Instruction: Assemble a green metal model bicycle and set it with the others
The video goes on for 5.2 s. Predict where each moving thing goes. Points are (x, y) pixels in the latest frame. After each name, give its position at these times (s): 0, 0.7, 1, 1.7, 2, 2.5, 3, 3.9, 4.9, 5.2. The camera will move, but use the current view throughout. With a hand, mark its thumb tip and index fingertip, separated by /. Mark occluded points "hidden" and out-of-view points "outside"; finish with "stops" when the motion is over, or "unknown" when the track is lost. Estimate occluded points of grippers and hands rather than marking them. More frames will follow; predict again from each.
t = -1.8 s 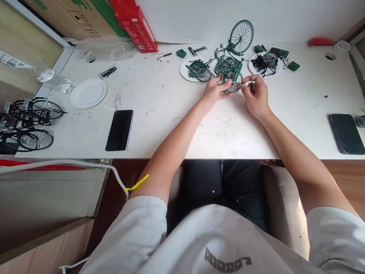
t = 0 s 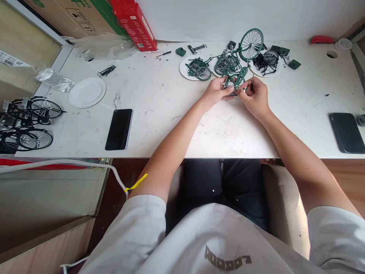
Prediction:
green model bicycle: (241, 65) (239, 64) (229, 58) (227, 59) (227, 60) (228, 59) (230, 58) (233, 58) (233, 63) (237, 68)
small screwdriver: (252, 84) (252, 83) (254, 76) (248, 85) (247, 85) (246, 87) (245, 86) (242, 88) (241, 89) (241, 91)
left hand: (238, 86)/(237, 78) (238, 89)/(236, 78) (237, 85)/(230, 73) (236, 84)/(228, 72) (235, 84)/(228, 74) (234, 85)/(228, 78) (234, 85)/(228, 79) (236, 85)/(230, 82) stops
right hand: (237, 89)/(242, 89) (236, 90)/(240, 87) (247, 80)/(241, 75) (238, 83)/(238, 83) (237, 85)/(237, 84) (238, 85)/(238, 85) (237, 86)/(237, 88) (240, 78)/(237, 92) (237, 85)/(237, 99) (238, 81)/(241, 99)

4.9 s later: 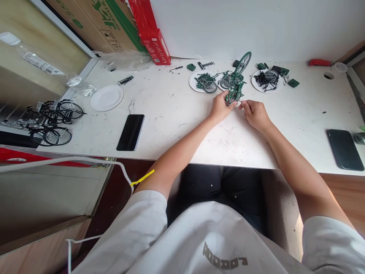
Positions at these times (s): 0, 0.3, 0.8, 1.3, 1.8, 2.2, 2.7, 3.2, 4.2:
green model bicycle: (237, 80) (240, 85) (240, 80) (245, 82) (229, 107) (254, 109) (256, 111) (257, 111) (224, 123)
small screwdriver: (242, 103) (243, 105) (245, 103) (259, 93) (243, 117) hidden hidden hidden hidden
left hand: (238, 102)/(234, 98) (241, 104)/(234, 98) (240, 101)/(236, 97) (244, 110)/(240, 98) (231, 135)/(224, 113) (161, 121)/(158, 118) (145, 128)/(141, 120) (132, 122)/(129, 117) (224, 141)/(220, 127)
right hand: (240, 100)/(239, 111) (240, 96)/(242, 112) (243, 98)/(241, 108) (244, 92)/(251, 93) (230, 122)/(240, 126) (246, 118)/(255, 126) (247, 119)/(256, 126) (250, 120)/(255, 127) (225, 139)/(228, 138)

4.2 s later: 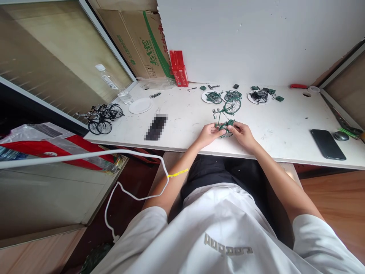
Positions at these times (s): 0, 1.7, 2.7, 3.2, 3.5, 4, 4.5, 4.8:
green model bicycle: (227, 119) (231, 118) (230, 118) (230, 118) (229, 119) (234, 114) (227, 117) (218, 113)
small screwdriver: hidden hidden hidden hidden hidden hidden (237, 126) (242, 119)
left hand: (227, 131)/(224, 125) (145, 125)/(152, 120) unknown
right hand: (228, 126)/(230, 131) (229, 123)/(237, 130) (231, 123)/(236, 131) (229, 123)/(236, 131) (228, 124)/(236, 131) (234, 119)/(238, 128) (227, 126)/(232, 128) (239, 120)/(235, 118)

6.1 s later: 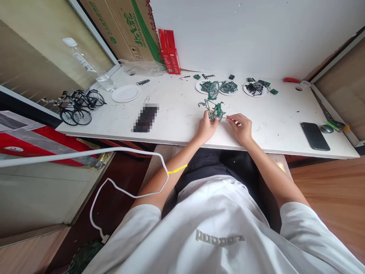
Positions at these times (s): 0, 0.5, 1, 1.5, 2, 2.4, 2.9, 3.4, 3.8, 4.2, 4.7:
green model bicycle: (213, 105) (215, 106) (214, 106) (215, 106) (216, 106) (212, 107) (212, 107) (209, 107) (220, 112) (228, 112) (226, 115)
left hand: (218, 118)/(214, 114) (219, 120)/(215, 115) (219, 121)/(216, 115) (219, 121)/(215, 115) (221, 122)/(216, 115) (221, 120)/(216, 113) (222, 121)/(216, 115) (220, 118)/(215, 114) (225, 124)/(224, 121) (212, 113)/(210, 112) (219, 113)/(213, 110)
right hand: (227, 119)/(225, 118) (227, 119)/(225, 119) (226, 119)/(225, 119) (226, 119)/(225, 118) (227, 118)/(225, 119) (230, 116)/(228, 123) (237, 115)/(233, 121) (224, 123)/(227, 112) (225, 123)/(225, 113) (233, 113)/(236, 122) (237, 110)/(235, 117)

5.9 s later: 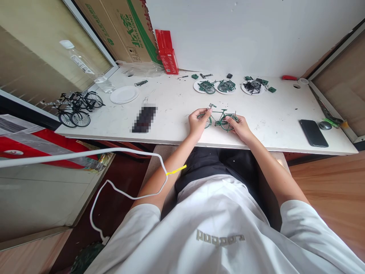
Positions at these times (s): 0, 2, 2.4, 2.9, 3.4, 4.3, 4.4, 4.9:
green model bicycle: (218, 118) (95, 104) (96, 104) (98, 102) (99, 100) (108, 104) stops
small screwdriver: hidden (237, 113) (235, 113) (234, 113) (233, 115) (180, 161) (170, 160) (194, 141)
left hand: (212, 108)/(209, 110) (105, 99)/(105, 110) (98, 114)/(92, 108) (95, 114)/(90, 107) (99, 104)/(91, 104) (200, 100)/(201, 98) (205, 97)/(207, 96) (195, 82)/(197, 82)
right hand: (225, 116)/(226, 122) (230, 113)/(229, 117) (228, 114)/(228, 118) (227, 114)/(227, 118) (227, 114)/(225, 119) (165, 178)/(164, 172) (151, 170)/(152, 172) (184, 152)/(179, 142)

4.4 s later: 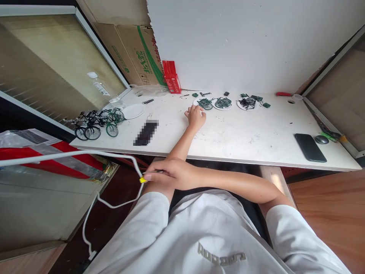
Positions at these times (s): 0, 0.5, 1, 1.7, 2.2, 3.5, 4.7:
small screwdriver: (159, 172) (183, 154) (227, 120) (241, 112) (238, 118) (231, 125) (232, 125)
white paper plate: (202, 104) (203, 103) (202, 104) (199, 108) (203, 113) (216, 122) (194, 107)
pile of green bicycle parts: (205, 104) (205, 103) (204, 104) (201, 109) (206, 114) (218, 125) (220, 128)
left hand: (202, 113)/(204, 111) (194, 99)/(196, 99) (194, 103)/(193, 104) (192, 109)/(190, 109) (195, 113)/(194, 111) (206, 116)/(201, 120) (184, 106)/(186, 111)
right hand: (139, 182)/(142, 183) (171, 165)/(169, 155) (221, 121)/(219, 125) (237, 110)/(236, 113) (234, 118)/(232, 122) (227, 127)/(228, 127) (228, 126)/(228, 127)

